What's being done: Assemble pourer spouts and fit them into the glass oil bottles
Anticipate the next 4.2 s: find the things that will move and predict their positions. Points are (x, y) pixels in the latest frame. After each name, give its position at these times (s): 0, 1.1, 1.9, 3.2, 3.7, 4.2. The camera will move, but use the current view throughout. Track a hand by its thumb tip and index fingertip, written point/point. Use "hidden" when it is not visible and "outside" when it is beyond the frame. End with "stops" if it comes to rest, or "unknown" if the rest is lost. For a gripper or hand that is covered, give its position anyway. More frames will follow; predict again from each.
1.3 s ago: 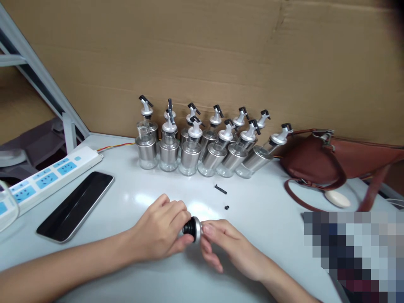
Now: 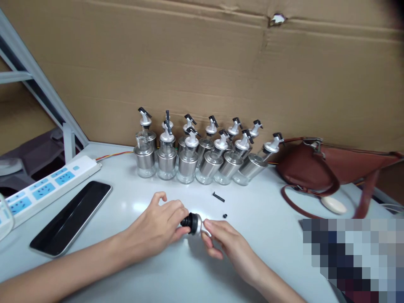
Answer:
silver pourer spout body: (199, 225) (186, 228) (181, 227) (177, 232) stops
black ribbed rubber stopper: (189, 222) (174, 191) stops
steel-sleeved glass oil bottle with spout: (148, 138) (148, 138) (148, 138) (147, 142) (118, 162) hidden
left hand: (185, 223)/(187, 219) (180, 231)/(185, 229) (169, 238)/(182, 226) (150, 136)/(149, 127) (127, 152)/(111, 150) unknown
right hand: (200, 216)/(210, 246) (194, 239)/(188, 238) (198, 230)/(191, 224) (213, 218)/(205, 220) (218, 216)/(209, 215) (214, 217)/(206, 218)

